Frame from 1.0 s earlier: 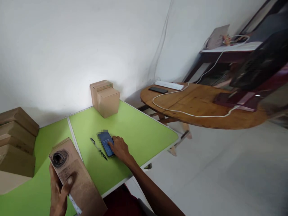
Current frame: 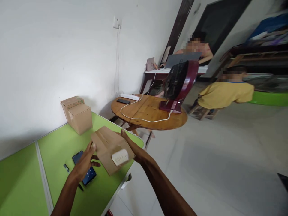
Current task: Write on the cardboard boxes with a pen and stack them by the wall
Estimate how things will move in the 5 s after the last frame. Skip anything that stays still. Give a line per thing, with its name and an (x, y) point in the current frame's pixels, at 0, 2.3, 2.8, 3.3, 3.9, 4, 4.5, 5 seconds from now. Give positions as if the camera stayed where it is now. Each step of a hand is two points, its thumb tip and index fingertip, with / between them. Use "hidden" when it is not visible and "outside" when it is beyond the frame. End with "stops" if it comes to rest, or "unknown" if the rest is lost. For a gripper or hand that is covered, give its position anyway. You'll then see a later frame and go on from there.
taped cardboard box with white label: (112, 150) (84, 128) stops
pen: (73, 176) (73, 176) (73, 176) (73, 176) (73, 176) (73, 176) (73, 176) (69, 184)
left hand: (95, 143)/(96, 140) outside outside outside outside outside outside outside
right hand: (118, 130)/(108, 133) outside/(29, 206) (48, 188)/(41, 184) outside outside/(23, 203) outside/(15, 214) outside/(17, 215) (71, 191)/(71, 193)

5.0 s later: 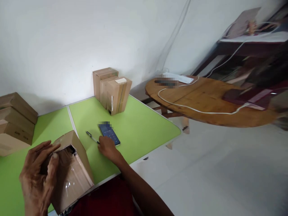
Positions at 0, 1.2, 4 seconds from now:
smartphone: (109, 133) hidden (95, 161)
pen: (94, 139) (111, 129) hidden
cardboard box with torn corner: (70, 171) (69, 174) (66, 176)
left hand: (56, 153)/(58, 148) (52, 153)/(59, 146) (52, 155)/(51, 152)
right hand: (95, 144)/(96, 146) (89, 130)/(88, 135) (116, 145)/(88, 153)

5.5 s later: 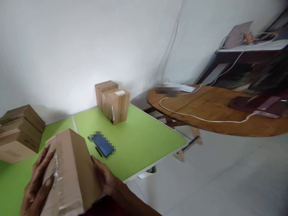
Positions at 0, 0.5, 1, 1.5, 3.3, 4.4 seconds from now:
cardboard box with torn corner: (70, 174) (114, 128) (138, 124) (128, 115) (130, 117) (130, 117)
flat cardboard box with printed text: (17, 148) hidden hidden hidden (60, 172) (78, 172)
right hand: (93, 155)/(77, 165) (137, 148)/(138, 128) (141, 134)/(152, 133) (120, 125)/(126, 131) (79, 158)/(77, 157) (91, 154)/(83, 157)

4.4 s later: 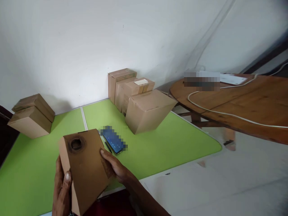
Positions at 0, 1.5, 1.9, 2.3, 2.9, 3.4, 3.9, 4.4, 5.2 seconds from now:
smartphone: (113, 140) (113, 140) (113, 140) (113, 140) (113, 140) (113, 140) (113, 140) (113, 140) (120, 150)
pen: (106, 144) (106, 144) (106, 144) (101, 136) (85, 152) (98, 148) (106, 123) (99, 140) (98, 146)
flat cardboard box with printed text: (86, 168) (81, 178) (90, 168) (89, 164) (93, 167) (93, 167) (90, 168) (84, 168) (84, 167)
left hand: (66, 169)/(59, 155) (69, 170)/(66, 165) (78, 158)/(72, 151) (77, 159)/(71, 150) (82, 164)/(73, 149) (82, 164)/(74, 149) (76, 164)/(70, 151) (71, 164)/(65, 152) (71, 164)/(66, 152)
right hand: (100, 150)/(91, 151) (111, 148)/(110, 146) (108, 146)/(105, 145) (100, 135)/(102, 138) (80, 151)/(80, 149) (91, 146)/(95, 150) (97, 126)/(98, 131) (98, 143)/(99, 142) (114, 153)/(114, 151)

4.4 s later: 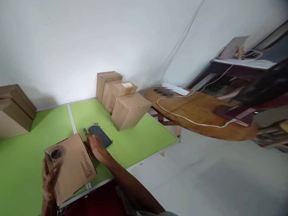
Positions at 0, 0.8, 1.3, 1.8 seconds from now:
smartphone: (101, 136) (108, 146) (60, 169) (66, 163)
flat cardboard box with printed text: (71, 167) (71, 167) (77, 163) (75, 166)
right hand: (85, 141)/(86, 140) (103, 148)/(102, 147) (60, 176)/(57, 165) (67, 169)/(63, 163)

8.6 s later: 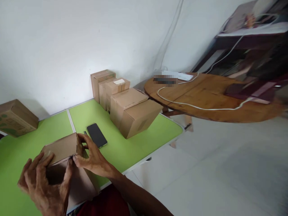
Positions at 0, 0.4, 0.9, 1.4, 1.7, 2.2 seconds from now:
pen: (86, 135) (86, 135) (88, 140) (87, 140) (86, 145) (102, 128)
left hand: (67, 158)/(51, 153) (65, 158)/(52, 151) (66, 155)/(51, 147) (72, 154)/(54, 146) stops

